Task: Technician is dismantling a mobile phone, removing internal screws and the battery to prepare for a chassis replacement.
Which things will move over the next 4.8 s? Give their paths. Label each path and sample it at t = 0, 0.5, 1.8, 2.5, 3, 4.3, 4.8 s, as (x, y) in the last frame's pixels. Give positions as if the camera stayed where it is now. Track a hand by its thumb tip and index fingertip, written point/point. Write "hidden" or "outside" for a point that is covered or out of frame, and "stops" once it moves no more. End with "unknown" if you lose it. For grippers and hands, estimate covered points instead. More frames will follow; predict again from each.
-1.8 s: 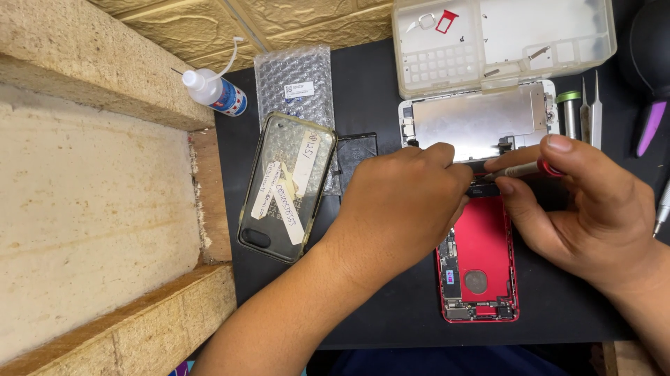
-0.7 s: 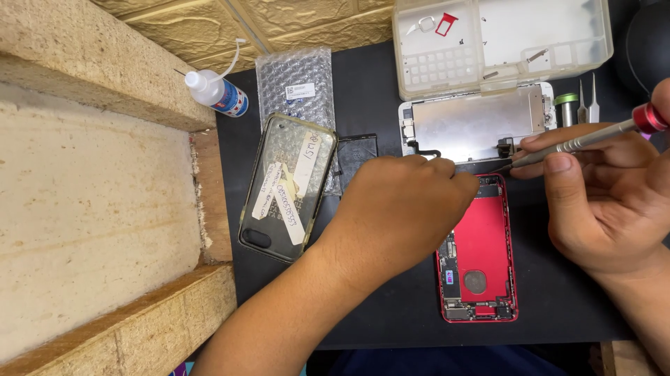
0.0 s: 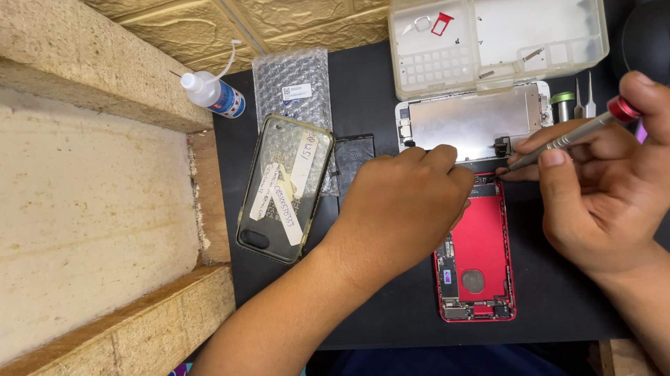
silver screwdriver with red cap: (565, 140) (556, 140) (586, 138) (582, 140) (547, 163) (564, 156) (598, 145)
left hand: (438, 184)/(437, 203) (436, 184)/(437, 205) (440, 215)/(424, 185) (462, 209)/(423, 179) (449, 207)/(431, 183) (452, 218)/(427, 181) (547, 259)/(444, 206)
right hand: (552, 149)/(629, 83) (542, 148)/(606, 90) (567, 141)/(665, 76) (561, 145)/(653, 81) (528, 178)/(596, 123) (543, 162)/(629, 114) (583, 143)/(573, 140)

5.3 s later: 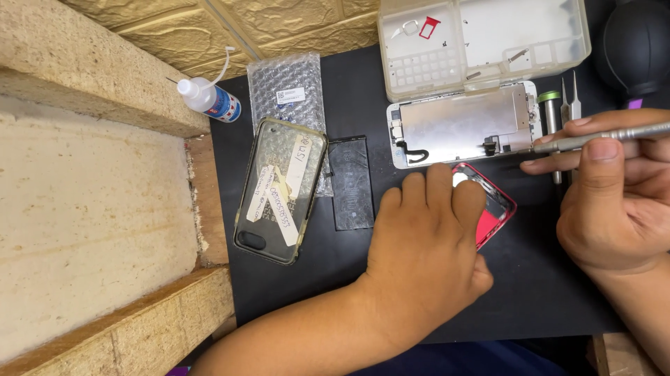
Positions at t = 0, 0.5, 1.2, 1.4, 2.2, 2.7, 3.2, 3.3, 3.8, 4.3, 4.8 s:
silver screwdriver with red cap: (597, 139) (602, 134) (611, 127) (611, 131) (614, 141) (605, 158) (482, 209) (485, 208) (493, 213) stops
red phone chassis: (459, 225) (459, 218) (470, 215) (470, 215) (470, 215) (470, 215) (470, 229) (469, 229) (470, 226) stops
left hand: (464, 255)/(457, 218) (463, 249)/(482, 211) (485, 189)/(455, 170) (392, 141)/(395, 140) (418, 133)/(382, 111) (390, 96)/(381, 120) (379, 96)/(364, 102) (380, 100)/(357, 101) (415, 39)/(411, 52) (426, 31)/(405, 38) (434, 25)/(413, 17)
right hand: (607, 134)/(588, 131) (611, 131)/(594, 123) (618, 126)/(607, 118) (617, 132)/(604, 120) (614, 147)/(600, 134) (585, 167)/outside (465, 256)/(496, 206) (464, 264)/(499, 206) (462, 263)/(510, 215) stops

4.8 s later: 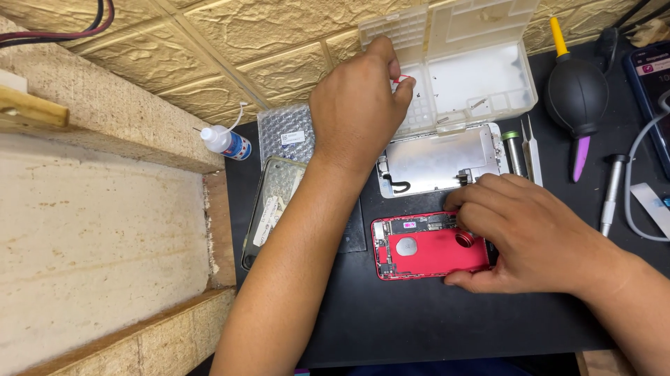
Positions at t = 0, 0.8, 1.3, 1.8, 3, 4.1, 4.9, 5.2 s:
small red SIM tray: (401, 80) (405, 83) hidden hidden (419, 209) (413, 212) (412, 214) hidden
left hand: (407, 82)/(389, 76) (391, 91)/(403, 73) (385, 82)/(384, 91) (401, 133)/(405, 125) (409, 198)/(420, 202) (396, 210)/(408, 219) (389, 211)/(403, 221) (389, 210)/(405, 221)
right hand: (441, 282)/(478, 235) (440, 282)/(477, 235) (438, 281)/(478, 235) (439, 282)/(474, 234) (436, 282)/(472, 236) (432, 278)/(467, 234) stops

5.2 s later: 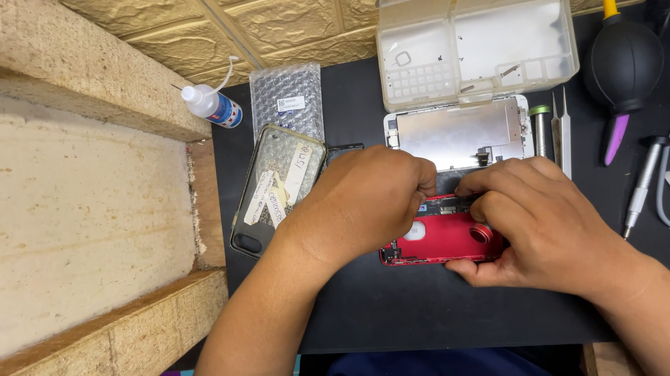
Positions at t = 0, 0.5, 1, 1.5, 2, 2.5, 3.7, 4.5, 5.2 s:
silver screwdriver with red cap: (484, 232) (483, 232) (507, 228) (526, 222) (532, 239) (513, 250) (496, 240) (492, 240) (578, 223)
red phone chassis: (448, 230) (447, 229) (454, 225) (460, 212) (452, 202) (443, 220) (432, 252) stops
left hand: (402, 192)/(418, 205) (418, 216)/(422, 197) (429, 215)/(439, 196) (448, 202)/(465, 159) (471, 175)/(467, 140) (466, 185)/(484, 147) (404, 172)/(417, 173) (370, 181)/(370, 197) (387, 186)/(380, 194)
right hand: (441, 265)/(486, 221) (442, 268)/(488, 221) (464, 219)/(509, 220) (484, 199)/(526, 217) (487, 213)/(531, 240) (476, 227)/(490, 230) (468, 225)/(478, 224) (472, 233)/(481, 227) (584, 240)/(548, 207)

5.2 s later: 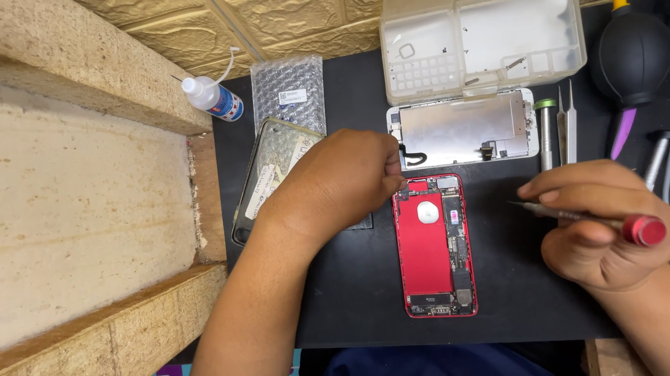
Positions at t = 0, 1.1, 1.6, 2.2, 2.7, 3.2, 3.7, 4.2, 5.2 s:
silver screwdriver with red cap: (586, 217) (534, 187) (516, 188) (491, 223) (552, 189) (597, 107) (604, 107) (619, 121) (623, 178)
left hand: (391, 180)/(383, 188) (381, 175)/(383, 187) (378, 178)/(385, 188) (386, 176)/(386, 183) (378, 179)/(381, 184) (379, 175)/(379, 183) (377, 177)/(378, 183) (377, 180)/(378, 183) (353, 209)/(352, 147)
right hand: (592, 234)/(554, 201) (503, 187)/(514, 175) (499, 189)/(498, 180) (476, 225)/(472, 215) (535, 192)/(523, 178) (593, 115)/(605, 102) (603, 112)/(613, 94) (627, 128)/(627, 108) (651, 172)/(629, 160)

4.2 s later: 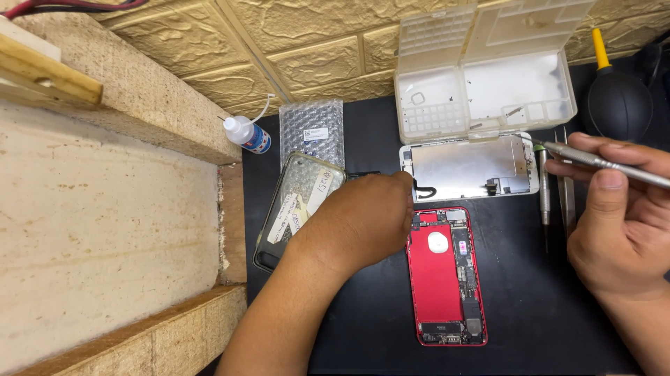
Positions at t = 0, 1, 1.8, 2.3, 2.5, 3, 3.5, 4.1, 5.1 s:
silver screwdriver with red cap: (607, 165) (615, 215) (613, 218) (614, 216) (617, 218) (560, 264) (590, 280) (502, 278) (497, 262)
black phone battery: hidden (373, 215) (371, 213) (396, 218) (431, 219) (488, 251) (483, 207) (437, 278) (436, 278)
left hand: (391, 210)/(392, 213) (369, 237)/(369, 180) (371, 251)/(366, 175) (385, 225)/(414, 173) (413, 232)/(451, 184) (479, 266)/(522, 202) (480, 178)/(480, 151) (431, 256)/(449, 231) (428, 255)/(440, 224)
right hand: (614, 171)/(613, 154) (639, 211)/(620, 199) (620, 218)/(604, 205) (613, 217)/(600, 202) (618, 218)/(602, 203) (499, 265)/(507, 235) (531, 273)/(535, 250) (489, 287)/(508, 292) (465, 279)/(502, 292)

